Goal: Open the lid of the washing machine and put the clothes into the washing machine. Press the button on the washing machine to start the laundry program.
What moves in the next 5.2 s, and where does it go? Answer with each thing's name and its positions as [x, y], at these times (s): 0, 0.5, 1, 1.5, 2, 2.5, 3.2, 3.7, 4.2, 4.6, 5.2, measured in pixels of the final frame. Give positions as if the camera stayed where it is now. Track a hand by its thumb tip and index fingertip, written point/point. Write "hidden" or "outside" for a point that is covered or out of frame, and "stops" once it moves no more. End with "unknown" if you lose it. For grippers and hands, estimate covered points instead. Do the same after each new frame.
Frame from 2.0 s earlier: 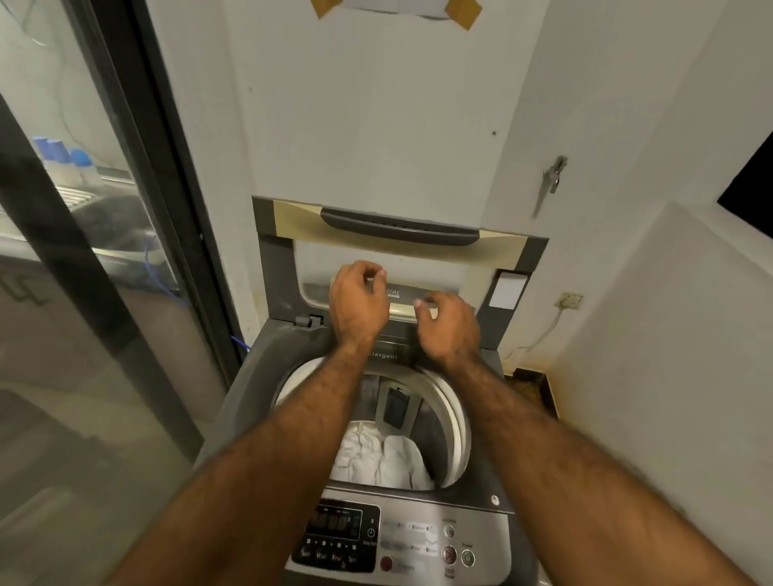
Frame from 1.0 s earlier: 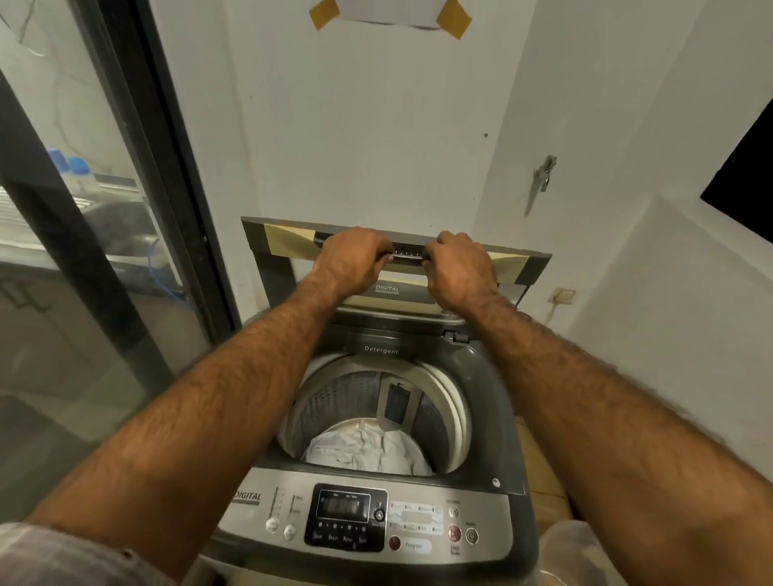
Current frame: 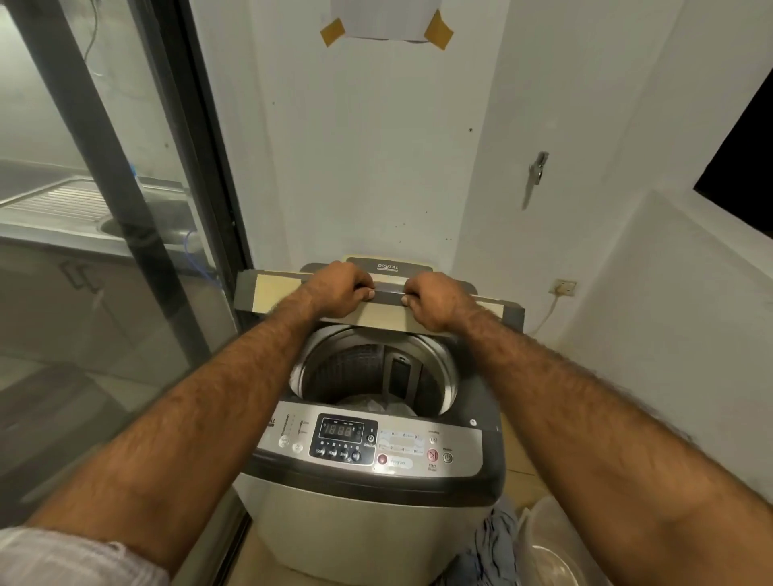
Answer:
washing machine lid: [384, 296] [376, 337] [375, 344] stops
left hand: [371, 296]/[370, 299] [367, 364]/[365, 368] [365, 376]/[363, 384] [392, 379]/[385, 381] [416, 388]/[411, 381] [417, 388]/[413, 380] [382, 382]/[384, 377] stops
right hand: [403, 302]/[406, 309] [395, 369]/[399, 377] [395, 379]/[397, 386] [455, 416]/[454, 402] [444, 500]/[453, 458] [445, 504]/[454, 460] [427, 506]/[442, 451] [432, 501]/[441, 454] [433, 500]/[440, 456] [431, 502]/[439, 457] [416, 500]/[416, 462]

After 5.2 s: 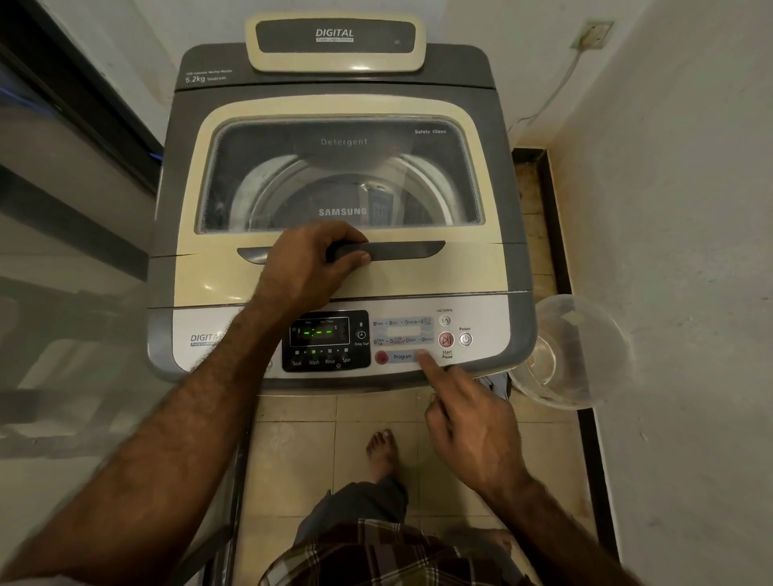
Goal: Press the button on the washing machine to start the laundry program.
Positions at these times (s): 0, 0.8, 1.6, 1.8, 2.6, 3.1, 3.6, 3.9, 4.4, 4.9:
right hand: [431, 398]/[426, 352] [398, 411]/[389, 350] [402, 404]/[393, 351] [401, 402]/[394, 350] [386, 418]/[393, 354] [388, 414]/[394, 356] [388, 412]/[393, 355] [385, 414]/[392, 356] [373, 421]/[391, 360] [393, 400]/[393, 352]

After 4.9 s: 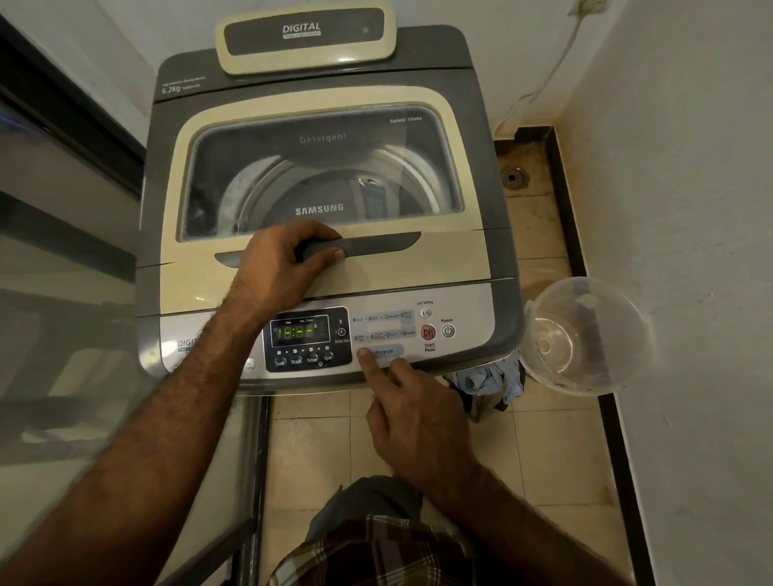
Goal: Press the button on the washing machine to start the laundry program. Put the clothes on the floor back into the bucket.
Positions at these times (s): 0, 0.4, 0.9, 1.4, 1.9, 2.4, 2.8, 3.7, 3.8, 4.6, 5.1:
left hand: [339, 250]/[337, 239] [338, 249]/[337, 239] [339, 249]/[337, 238] [338, 250]/[336, 238] [338, 250]/[337, 238] [338, 252]/[337, 238] [338, 251]/[339, 238] [617, 366]/[606, 349] [611, 369]/[604, 353] [543, 358]/[536, 350] [508, 337]/[491, 328]
right hand: [373, 396]/[374, 348] [370, 396]/[373, 348] [388, 384]/[390, 343] [444, 368]/[453, 331] [445, 370]/[452, 331] [444, 370]/[451, 332] [448, 371]/[457, 330] [651, 377]/[653, 346] [649, 380]/[655, 349] [582, 379]/[585, 361] [524, 355]/[528, 343]

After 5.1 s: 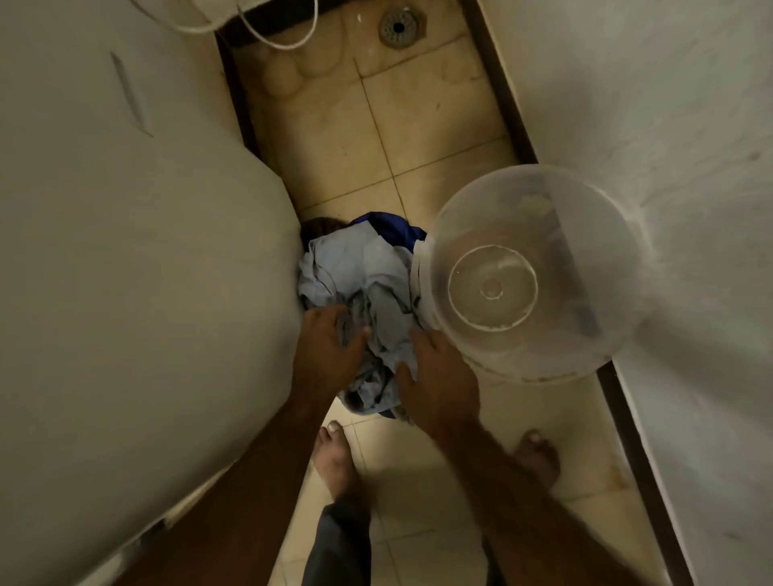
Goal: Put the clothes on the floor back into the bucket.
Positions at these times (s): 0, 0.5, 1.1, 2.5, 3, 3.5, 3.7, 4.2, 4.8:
light grey-blue shirt: [362, 296] [367, 295] [365, 301] [385, 339] [427, 331] [455, 344] [432, 334] [433, 328] [415, 324]
left hand: [371, 329]/[350, 315] [382, 309]/[381, 321] [348, 296]/[361, 303] [354, 289]/[357, 304] [441, 289]/[422, 285] [498, 274]/[487, 290] [518, 294]/[527, 282] [392, 357]/[378, 326] [405, 384]/[370, 329]
right hand: [400, 360]/[412, 330] [383, 346]/[394, 319] [349, 346]/[388, 294] unknown

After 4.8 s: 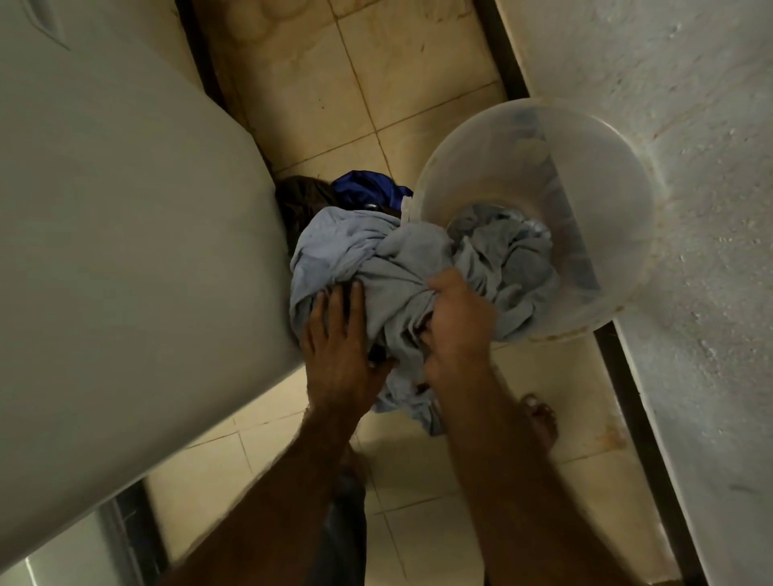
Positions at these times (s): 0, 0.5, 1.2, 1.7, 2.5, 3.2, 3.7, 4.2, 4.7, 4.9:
light grey-blue shirt: [405, 278] [453, 261] [412, 251] [404, 254] [432, 241] [461, 202] [482, 254] [486, 257] [506, 242] [509, 242]
left hand: [396, 348]/[355, 290] [443, 257]/[434, 234] [375, 312]/[338, 267] [413, 305]/[361, 249] [348, 289]/[339, 269] [508, 298]/[493, 251] [433, 291]/[426, 275] [459, 381]/[417, 325] [435, 341]/[411, 310] [429, 345]/[406, 312]
right hand: [435, 278]/[438, 302] [600, 196]/[591, 193] [398, 307]/[401, 246] [433, 248]/[437, 241] [525, 215]/[525, 225] [481, 224]/[527, 171] [469, 277]/[489, 220] [480, 278]/[483, 272] [493, 270]/[508, 215] [469, 303]/[462, 291]

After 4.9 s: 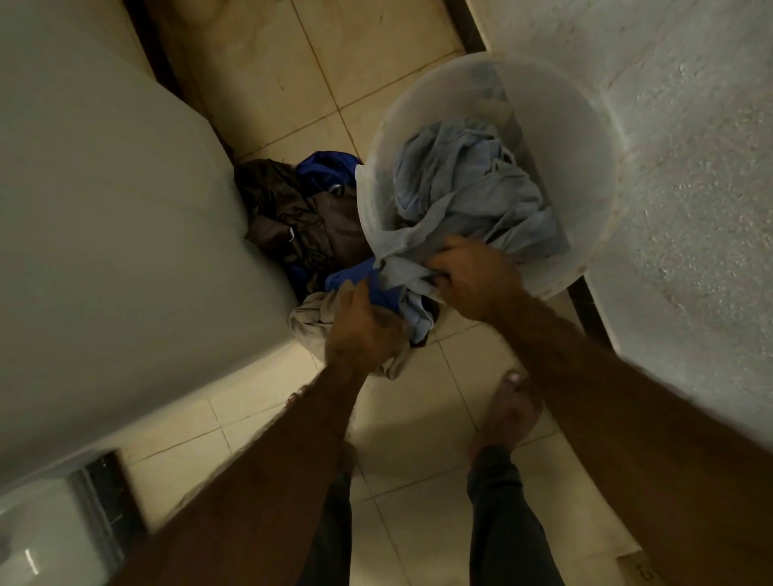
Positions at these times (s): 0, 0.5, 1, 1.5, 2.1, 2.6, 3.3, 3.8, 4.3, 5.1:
light grey-blue shirt: [465, 205] [476, 196] [402, 198] stops
tan garment: [326, 324] [343, 320] [335, 291] [293, 241] [467, 180] [458, 181] stops
navy and light blue garment: [380, 294] [380, 294] [380, 294] [380, 294] [380, 294] [358, 288] [316, 285] [154, 217] [384, 96] [509, 123]
left hand: [396, 321]/[372, 290] [368, 342]/[322, 314] [351, 298]/[339, 301] [312, 209]/[316, 226] [348, 302]/[344, 306] [375, 320]/[333, 287] [338, 294]/[344, 293] [296, 185]/[292, 182] [389, 255]/[344, 201] [450, 235]/[440, 201]
right hand: [432, 275]/[426, 264] [548, 202]/[565, 181] [365, 350]/[368, 301] [377, 238]/[376, 208] [480, 249]/[508, 209] [451, 215]/[472, 197] [372, 283]/[366, 244] [314, 259]/[327, 222] [450, 53]/[515, 13] [488, 229]/[505, 188]

